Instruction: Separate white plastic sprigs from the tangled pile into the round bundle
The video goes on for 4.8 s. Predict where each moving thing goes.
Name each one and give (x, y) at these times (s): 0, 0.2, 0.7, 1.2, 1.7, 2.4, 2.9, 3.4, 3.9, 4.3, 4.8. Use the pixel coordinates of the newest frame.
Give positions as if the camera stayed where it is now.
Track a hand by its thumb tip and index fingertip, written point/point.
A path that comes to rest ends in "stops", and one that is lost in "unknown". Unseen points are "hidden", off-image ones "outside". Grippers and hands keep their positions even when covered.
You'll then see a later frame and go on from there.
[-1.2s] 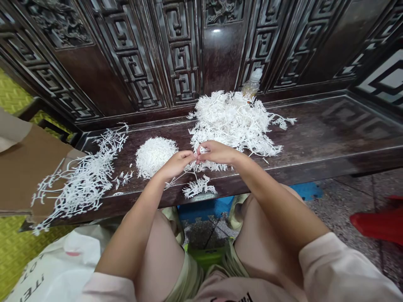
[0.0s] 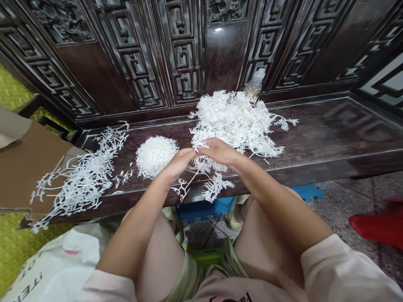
white plastic branching sprig: (203, 172) (204, 168) (211, 161) (204, 170) (206, 170) (210, 161) (202, 168) (207, 170) (212, 151) (210, 153) (209, 158)
left hand: (199, 152)/(197, 158) (199, 150)/(198, 155) (174, 145)/(172, 148) (194, 150)/(197, 154) (200, 154)/(199, 159) (196, 156)/(191, 163) (183, 147)/(187, 149) (200, 155)/(198, 163) (165, 144)/(169, 147) (151, 143)/(154, 143) (197, 150)/(197, 140)
right hand: (198, 150)/(203, 155) (197, 148)/(203, 153) (212, 143)/(215, 146) (199, 152)/(203, 157) (200, 149)/(201, 153) (212, 135)/(211, 133) (199, 147)/(203, 151) (198, 148)/(200, 151) (212, 131)/(214, 130) (209, 134)/(211, 135) (202, 153)/(197, 148)

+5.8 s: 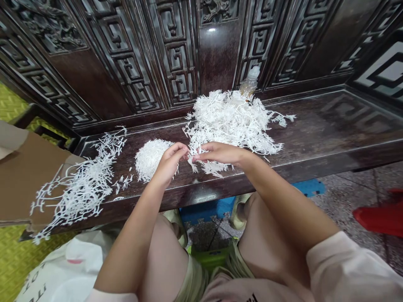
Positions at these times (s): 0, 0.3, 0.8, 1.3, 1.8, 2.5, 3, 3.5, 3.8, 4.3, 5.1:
left hand: (186, 148)/(188, 152) (197, 158)/(197, 152) (192, 156)/(191, 152) (197, 158)/(192, 157) (193, 153)/(195, 163) (188, 151)/(185, 158) (159, 146)/(159, 147) (196, 154)/(198, 155) (199, 162)/(197, 159) (198, 159)/(195, 159) (195, 153)/(192, 153)
right hand: (196, 159)/(197, 162) (196, 161)/(199, 164) (194, 158)/(200, 166) (195, 154)/(197, 158) (197, 153)/(200, 157) (194, 152)/(199, 158) (207, 147)/(213, 151) (197, 163)/(199, 172) (198, 167)/(198, 174) (198, 156)/(197, 163) (197, 152)/(198, 159)

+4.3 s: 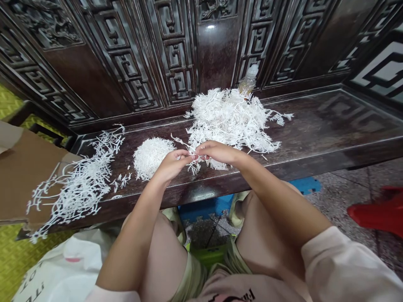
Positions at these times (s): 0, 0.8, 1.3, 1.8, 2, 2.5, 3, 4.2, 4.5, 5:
white plastic branching sprig: (199, 161) (199, 158) (198, 156) (199, 155) (221, 144) (209, 159) (208, 165) (203, 164) (202, 164) (197, 165)
left hand: (197, 157)/(194, 157) (194, 150)/(191, 150) (187, 144)/(185, 145) (171, 141)/(171, 143) (144, 141)/(143, 143) (155, 149)/(149, 144) (198, 155)/(197, 158) (192, 157)/(195, 164) (190, 155)/(195, 159) (192, 150)/(193, 163)
right hand: (196, 154)/(196, 161) (196, 150)/(196, 156) (193, 144)/(195, 153) (208, 131)/(215, 138) (228, 119)/(229, 128) (197, 153)/(201, 156) (196, 161)/(200, 165) (195, 158)/(195, 166) (193, 154)/(197, 162) (192, 154)/(193, 162)

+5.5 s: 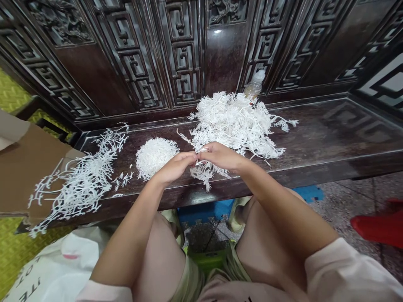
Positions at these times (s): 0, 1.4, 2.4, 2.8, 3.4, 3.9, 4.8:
white plastic branching sprig: (201, 166) (216, 168) (212, 171) (208, 165) (218, 168) (209, 165) (211, 167)
left hand: (197, 156)/(199, 165) (171, 149)/(172, 147) (202, 157)/(199, 167) unknown
right hand: (198, 157)/(205, 162) (210, 157)/(215, 160) (200, 167)/(201, 170) (213, 154)/(215, 158) (204, 158)/(206, 162) (202, 147)/(201, 150) (198, 151)/(199, 156)

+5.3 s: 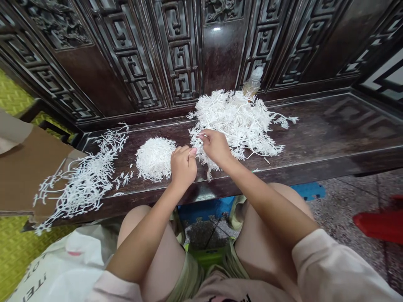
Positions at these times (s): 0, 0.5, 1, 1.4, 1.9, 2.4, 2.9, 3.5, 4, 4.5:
white plastic branching sprig: (207, 156) (236, 155) (222, 161) (216, 164) (210, 164) (212, 164) (227, 153) (218, 164) stops
left hand: (194, 148)/(194, 162) (161, 139)/(163, 151) (155, 145)/(155, 145) (171, 143)/(173, 144) (193, 151)/(191, 162) (192, 149)/(190, 161) (163, 139)/(173, 151) (162, 148)/(163, 142) (159, 148)/(157, 140) (200, 155)/(196, 162)
right hand: (200, 136)/(195, 139) (222, 127)/(219, 132) (206, 136)/(204, 141) (200, 140)/(202, 146) (194, 143)/(199, 147) (199, 144)/(203, 153) (219, 132)/(222, 140) (202, 140)/(214, 146) (200, 144)/(207, 152) (197, 141)/(200, 151)

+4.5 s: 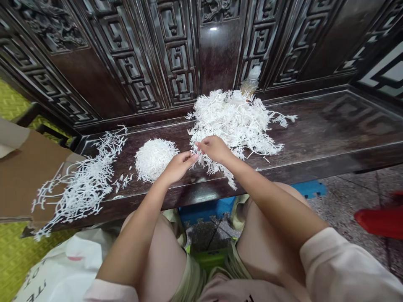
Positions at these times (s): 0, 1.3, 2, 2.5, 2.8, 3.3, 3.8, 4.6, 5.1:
left hand: (199, 157)/(196, 163) (200, 159)/(199, 167) (159, 152)/(157, 158) (200, 160)/(200, 166) (200, 158)/(198, 169) (202, 158)/(199, 169) (162, 154)/(162, 159) (194, 152)/(190, 153) (200, 157)/(194, 156)
right hand: (195, 143)/(200, 153) (202, 135)/(203, 144) (195, 144)/(198, 153) (199, 137)/(200, 147) (198, 137)/(199, 148) (203, 137)/(203, 145) (201, 144)/(200, 149) (199, 149)/(198, 152) (197, 145)/(199, 151)

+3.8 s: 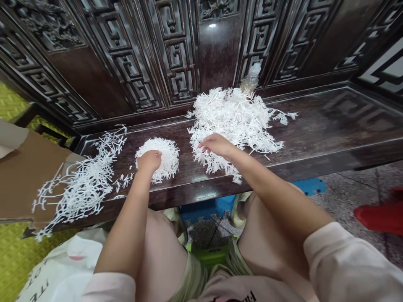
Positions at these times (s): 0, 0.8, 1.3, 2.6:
left hand: (163, 152)/(163, 157) (195, 150)/(191, 151) (201, 156)/(195, 154) (200, 154)/(194, 159)

